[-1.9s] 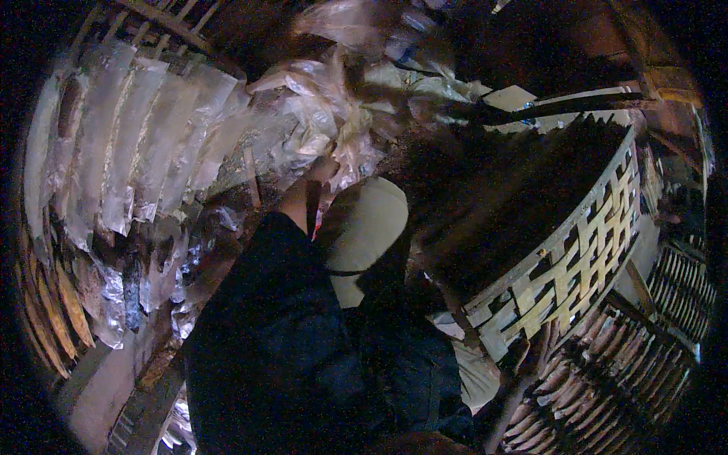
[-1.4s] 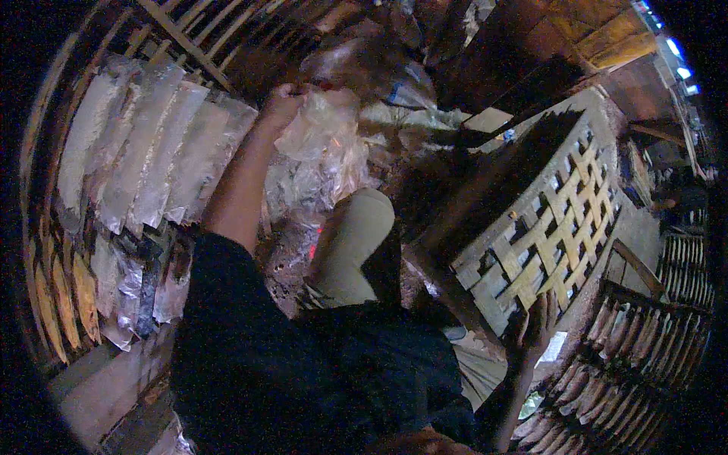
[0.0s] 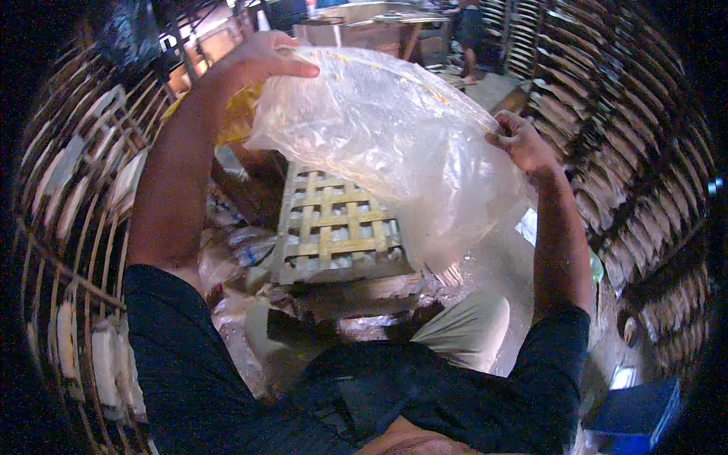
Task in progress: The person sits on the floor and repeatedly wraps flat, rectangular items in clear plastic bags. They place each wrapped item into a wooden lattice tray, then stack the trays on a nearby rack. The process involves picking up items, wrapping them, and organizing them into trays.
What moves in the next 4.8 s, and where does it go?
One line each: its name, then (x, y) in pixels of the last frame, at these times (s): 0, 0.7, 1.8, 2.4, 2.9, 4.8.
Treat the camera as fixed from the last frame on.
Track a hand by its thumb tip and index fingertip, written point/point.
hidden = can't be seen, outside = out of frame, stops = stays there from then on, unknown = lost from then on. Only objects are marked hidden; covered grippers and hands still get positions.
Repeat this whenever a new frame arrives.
clear plastic sheet: (392, 148) (536, 249) (359, 193) (356, 215) (349, 211) hidden
woven bamboo lattice tray: hidden (438, 228) (438, 228) (438, 228) (425, 222) (335, 218)
left hand: (311, 68)/(299, 53) (479, 228)/(481, 225) (323, 193)/(318, 194) (300, 197)/(293, 187) (329, 244)/(314, 213) (277, 321)/(268, 318)
right hand: (488, 137)/(492, 134) (587, 296)/(588, 295) (323, 253)/(320, 243) (437, 229)/(445, 234) (439, 226)/(445, 220) (492, 204)/(494, 191)

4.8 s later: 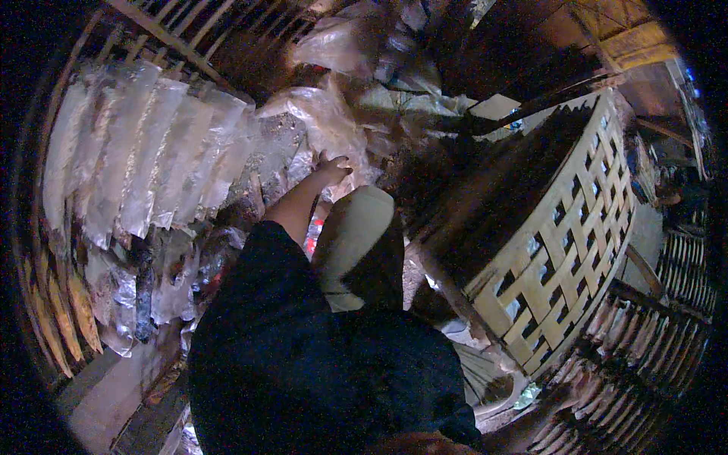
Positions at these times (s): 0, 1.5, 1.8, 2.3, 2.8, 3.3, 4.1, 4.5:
clear plastic sheet with orange mark: (328, 134) (526, 142) (530, 136) (506, 121) (545, 132) (671, 237) (614, 372) (531, 382)
right hand: (584, 369)/(594, 363) (640, 208)/(645, 203) (639, 200)/(635, 190) (636, 129)/(646, 122) (671, 172)/(670, 156) unknown

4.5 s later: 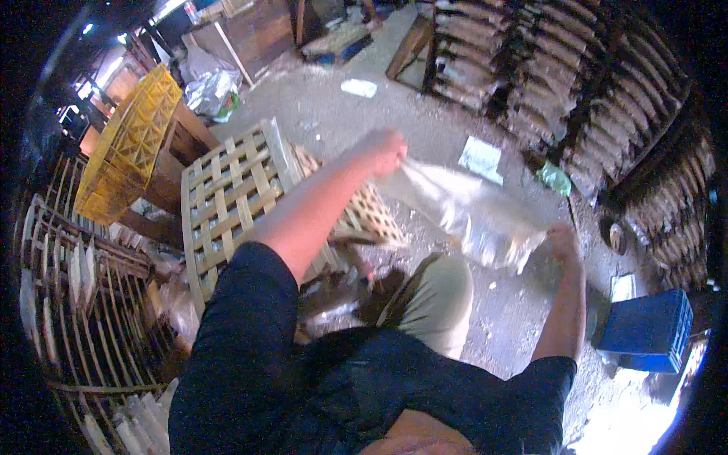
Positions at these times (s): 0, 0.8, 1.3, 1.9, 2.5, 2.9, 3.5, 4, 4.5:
clear plastic sheet with orange mark: (472, 210) (247, 200) (246, 229) (249, 236) stops
woven bamboo lattice tray: (358, 207) (358, 207) (358, 207) (336, 191) (360, 182) (390, 172) (256, 200) (245, 219) (252, 223)
left hand: (391, 156)/(395, 153) (198, 182)/(199, 172) (196, 191)/(182, 181) (257, 256)/(234, 224) (255, 282)/(232, 251) (251, 297)/(224, 271) (160, 299)/(168, 270) (221, 307)/(205, 288) (195, 318)/(193, 310)
right hand: (559, 219)/(560, 221) (300, 304)/(287, 293) (272, 319)/(259, 306) (330, 216)/(342, 214) (371, 189)/(375, 180) (403, 169)/(405, 168) (339, 202)/(313, 190) (314, 246)/(296, 243) (330, 251)/(308, 226)

